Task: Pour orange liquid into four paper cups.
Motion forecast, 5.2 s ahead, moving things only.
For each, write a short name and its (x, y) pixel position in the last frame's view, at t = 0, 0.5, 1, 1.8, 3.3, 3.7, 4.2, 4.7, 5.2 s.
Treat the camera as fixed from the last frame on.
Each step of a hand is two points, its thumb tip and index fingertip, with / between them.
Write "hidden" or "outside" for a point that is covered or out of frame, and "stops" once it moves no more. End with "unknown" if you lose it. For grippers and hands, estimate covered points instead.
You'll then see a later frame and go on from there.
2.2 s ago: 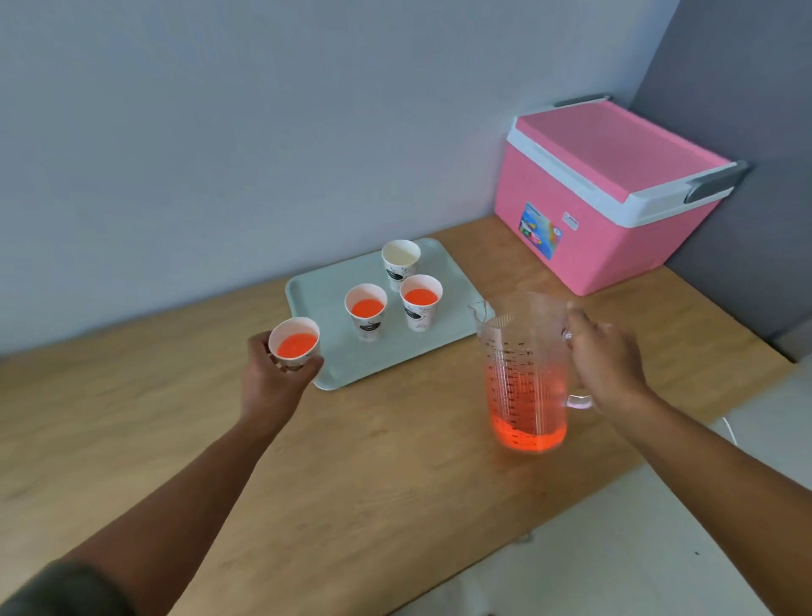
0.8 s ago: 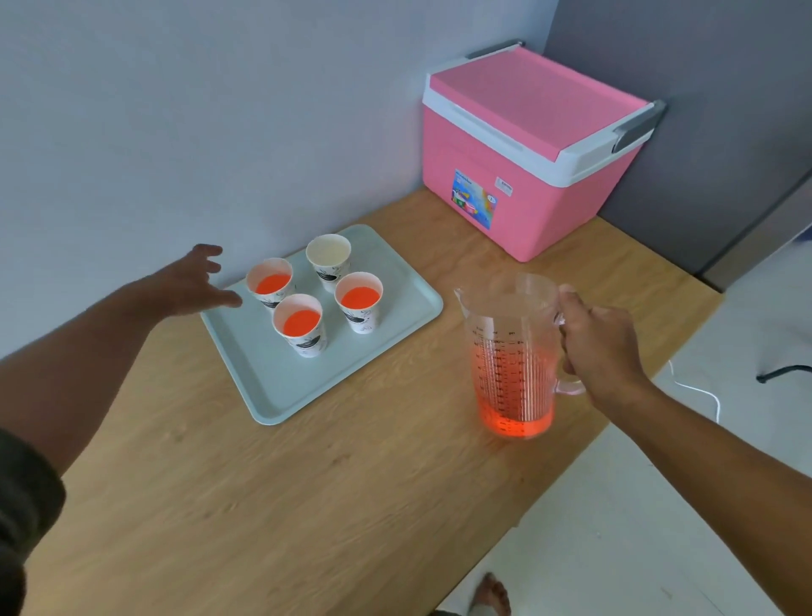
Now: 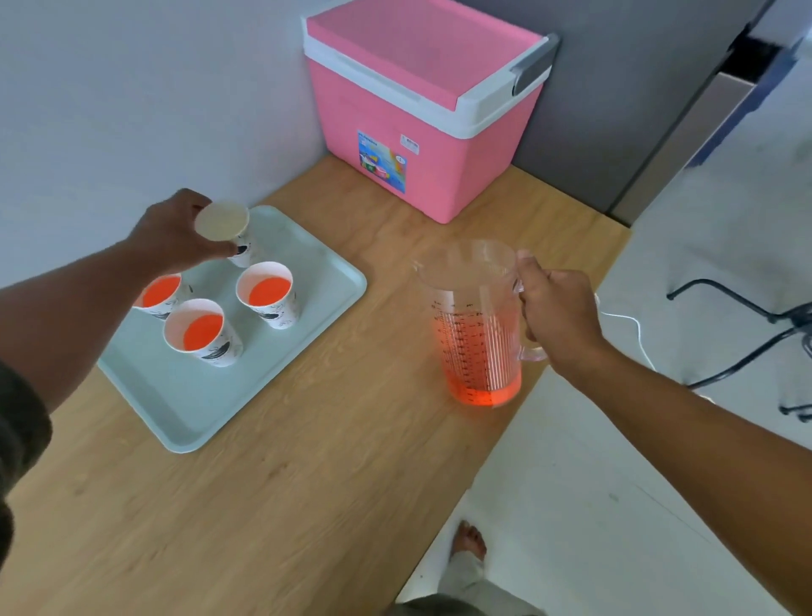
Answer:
white paper cup: (227, 231) (222, 188) (361, 382) (369, 366) (469, 350) (486, 348) (484, 353) (465, 348) (407, 319)
clear measuring pitcher: (475, 325) (476, 323) (496, 361) (497, 360) (608, 379) (627, 381) (623, 378) (598, 375) (519, 346)
left hand: (244, 253)/(213, 212) (262, 221)/(181, 151) (391, 408)/(347, 365) (398, 389)/(361, 349) (487, 379)/(465, 330) (504, 379)/(484, 329) (506, 382)/(484, 333) (487, 376)/(458, 328) (435, 333)/(389, 294)
right hand: (526, 247)/(521, 305) (533, 231)/(525, 294) (506, 247)/(522, 316) (437, 259)/(473, 292) (561, 272)/(591, 309) (584, 269)/(611, 308) (581, 265)/(605, 302) (574, 262)/(599, 302) (558, 250)/(559, 293)

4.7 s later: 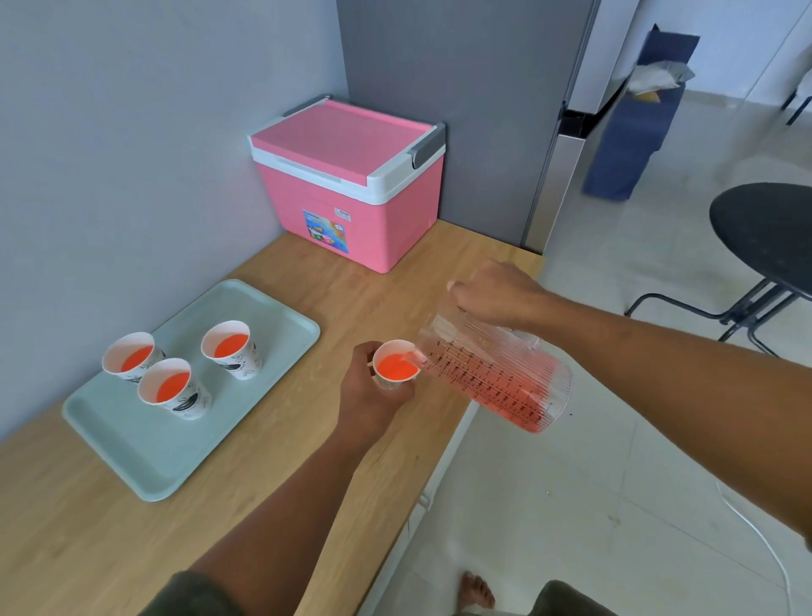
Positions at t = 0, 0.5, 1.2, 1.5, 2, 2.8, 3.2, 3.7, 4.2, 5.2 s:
white paper cup: (396, 366) (343, 347) (174, 281) (183, 297) (195, 317) stops
clear measuring pitcher: (492, 365) (432, 353) (362, 339) (362, 338) (354, 332) (378, 325) (405, 332) (465, 310) (472, 247) (453, 233)
left hand: (416, 386)/(387, 349) (365, 354)/(325, 329) (185, 285)/(150, 254) (197, 303)/(166, 276) (209, 329)/(182, 298) (184, 291)/(157, 262) (308, 308)/(299, 292) (423, 302)/(436, 297) (441, 249)/(450, 246) (435, 231)/(436, 227)
right hand: (457, 281)/(479, 307) (445, 274)/(453, 306) (387, 284)/(396, 315) (385, 284)/(392, 322) (380, 280)/(388, 314) (411, 269)/(411, 308) (446, 275)/(451, 319) (517, 263)/(509, 304) (512, 211)/(507, 242) (485, 190)/(493, 218)

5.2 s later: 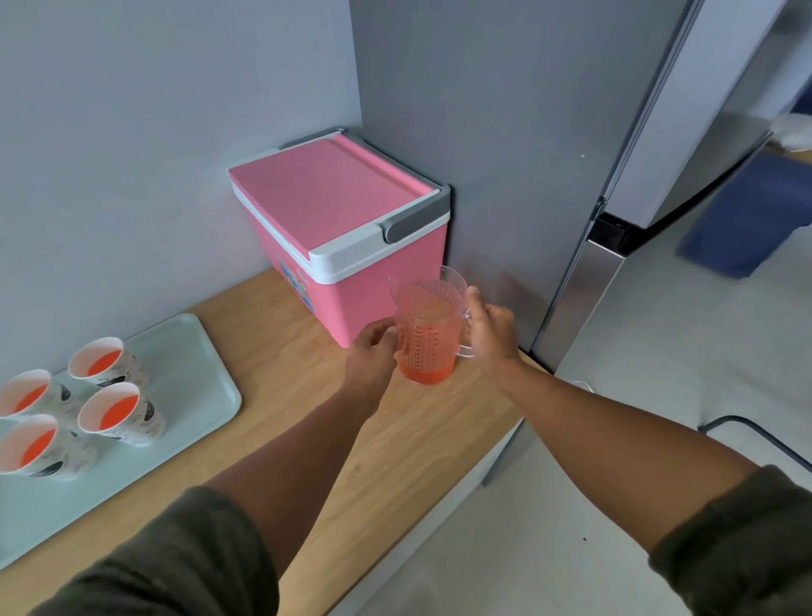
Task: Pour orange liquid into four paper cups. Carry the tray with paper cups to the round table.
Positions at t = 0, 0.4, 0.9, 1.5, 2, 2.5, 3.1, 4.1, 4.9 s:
white paper cup: (32, 398) (32, 398) (32, 398) (32, 398) (32, 398) (32, 398) (32, 398) (46, 420) (63, 459)
white paper cup: (107, 365) (107, 365) (107, 365) (107, 365) (107, 365) (107, 365) (107, 365) (126, 379) (148, 418)
white paper cup: (43, 448) (43, 448) (43, 448) (43, 448) (43, 448) (37, 448) (37, 443) (68, 469) (74, 524)
white paper cup: (122, 414) (122, 414) (122, 414) (122, 414) (122, 414) (120, 414) (113, 405) (136, 427) (152, 482)
pale green tray: (84, 434) (84, 434) (84, 434) (84, 434) (95, 427) (87, 426) (87, 426) (111, 449) (124, 502)
left hand: (393, 328)/(398, 322) (319, 391)/(321, 386) (53, 543)/(57, 537) outside outside (67, 467)/(15, 455) (71, 448)/(23, 442) outside outside
right hand: (472, 288)/(471, 329) (488, 345)/(482, 361) (308, 417)/(318, 426) (229, 392)/(242, 394) (218, 382)/(227, 379) (131, 449)/(156, 408) (104, 435)/(140, 401) (232, 418)/(220, 365) (252, 481)/(240, 413)

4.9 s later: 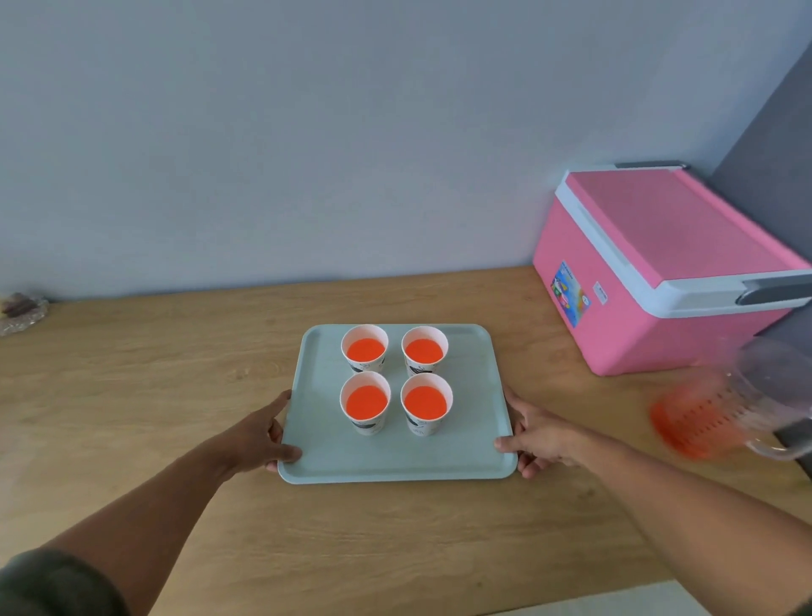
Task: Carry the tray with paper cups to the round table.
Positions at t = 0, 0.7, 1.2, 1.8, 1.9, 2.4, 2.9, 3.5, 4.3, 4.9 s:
white paper cup: (365, 349) (482, 424) (684, 573) outside outside outside hidden hidden outside outside
white paper cup: (424, 349) (553, 461) outside outside outside hidden hidden hidden hidden outside
white paper cup: (365, 401) (457, 483) outside outside outside outside outside outside outside outside
white paper cup: (426, 403) (525, 535) outside outside outside hidden hidden hidden outside outside
pale green tray: (397, 405) (489, 513) outside outside outside outside outside outside outside outside
left hand: (296, 461)/(291, 389) (360, 501)/(389, 420) (494, 578)/(543, 498) outside outside outside outside outside outside outside
right hand: (495, 447)/(494, 384) outside/(631, 566) outside outside unknown

